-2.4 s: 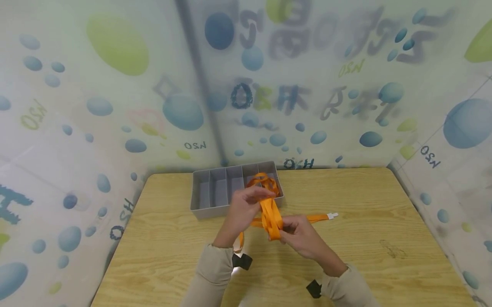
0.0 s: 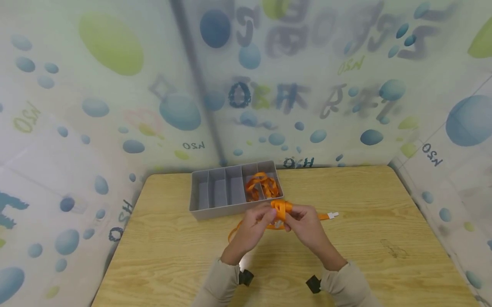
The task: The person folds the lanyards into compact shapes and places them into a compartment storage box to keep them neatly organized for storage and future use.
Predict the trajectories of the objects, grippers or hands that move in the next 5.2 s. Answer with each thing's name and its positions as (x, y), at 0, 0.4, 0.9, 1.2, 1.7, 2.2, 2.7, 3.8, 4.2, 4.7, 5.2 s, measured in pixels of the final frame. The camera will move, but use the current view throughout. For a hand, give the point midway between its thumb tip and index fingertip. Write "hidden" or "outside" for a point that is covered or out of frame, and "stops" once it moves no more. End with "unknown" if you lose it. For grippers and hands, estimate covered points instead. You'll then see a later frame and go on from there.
orange lanyard: (281, 211) (275, 212) (272, 210) (271, 211) (270, 208) (262, 202) (246, 192) (235, 186) (235, 189) stops
left hand: (274, 216) (274, 218) (273, 220) (274, 221) (273, 214) (266, 208) (249, 198) (233, 192) (232, 194) (232, 195) (232, 188)
right hand: (274, 213) (271, 217) (272, 222) (271, 222) (270, 220) (269, 210) (278, 196) stops

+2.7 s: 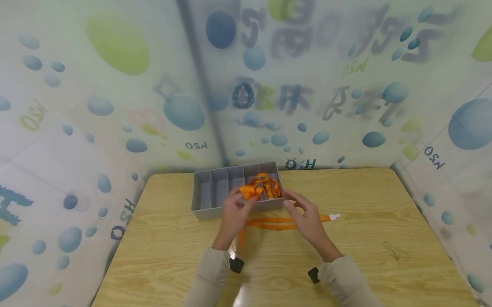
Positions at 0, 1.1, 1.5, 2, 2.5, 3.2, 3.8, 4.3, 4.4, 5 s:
orange lanyard: (249, 192) (237, 186) (237, 189) stops
left hand: (252, 198) (236, 192) (235, 195) (234, 195) (234, 189) (239, 191) (252, 200) (262, 215) (262, 217) (258, 223)
right hand: (281, 197) (278, 194) (279, 194) (280, 194) (279, 194) (282, 192) (287, 197) (286, 211) (286, 213) (288, 221)

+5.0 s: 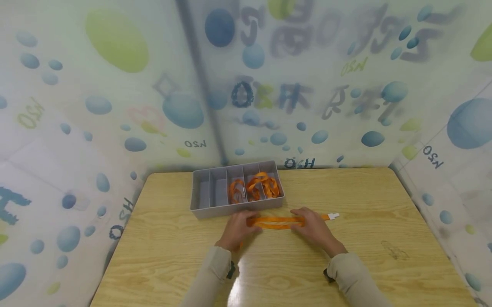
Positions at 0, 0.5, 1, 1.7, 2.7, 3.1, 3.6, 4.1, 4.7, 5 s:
orange lanyard: (274, 223) (275, 223) (276, 225) (278, 224) (281, 221) (282, 220) (284, 218) (285, 213) stops
left hand: (257, 222) (255, 221) (256, 227) (262, 227) (272, 226) (272, 227) (272, 230) (275, 229) (279, 223) (280, 218)
right hand: (287, 220) (288, 222) (287, 224) (283, 225) (278, 217) (281, 217) (284, 214) (286, 207) (284, 203) (283, 201)

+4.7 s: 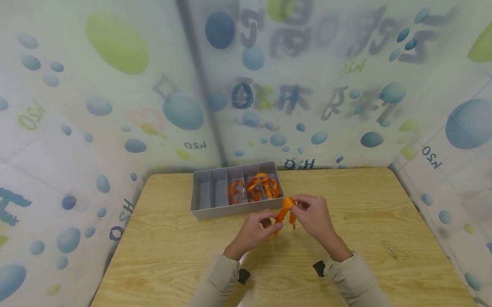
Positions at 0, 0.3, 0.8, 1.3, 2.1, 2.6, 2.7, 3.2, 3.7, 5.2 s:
orange lanyard: (285, 211) (284, 213) (281, 220) (281, 221) (282, 222) (280, 217) (278, 218) (274, 215) stops
left hand: (279, 223) (280, 218) (272, 209) (279, 217) (280, 223) (278, 220) (276, 219) (264, 201) (262, 194) (270, 201)
right hand: (284, 203) (283, 202) (282, 202) (276, 200) (274, 202) (275, 205) (274, 206) (272, 216) (270, 222) (266, 222)

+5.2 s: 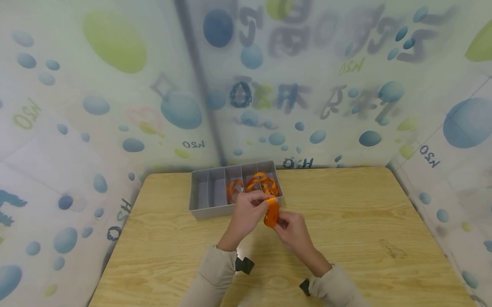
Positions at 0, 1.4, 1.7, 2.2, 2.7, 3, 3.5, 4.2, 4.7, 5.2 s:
orange lanyard: (271, 213) (273, 223) (278, 224) (282, 221) (286, 217) (285, 215) (281, 213) stops
left hand: (269, 201) (274, 204) (277, 211) (278, 214) (279, 217) (282, 219) (281, 219) (277, 219) stops
right hand: (265, 222) (263, 232) (269, 230) (277, 226) (276, 216) (275, 215) (272, 213) (276, 221) stops

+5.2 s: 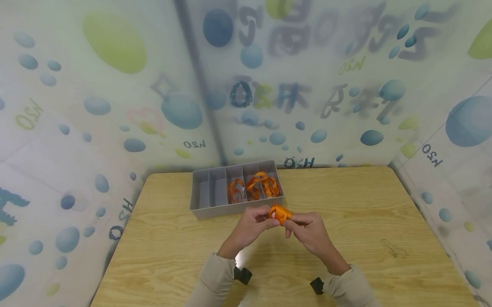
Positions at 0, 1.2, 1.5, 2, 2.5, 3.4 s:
orange lanyard: (281, 214) (263, 200) (241, 189) (223, 187) (218, 189) (217, 196)
left hand: (277, 220) (259, 207) (240, 196) (221, 192) (216, 195) (217, 194)
right hand: (279, 223) (277, 207) (278, 200) (279, 197) stops

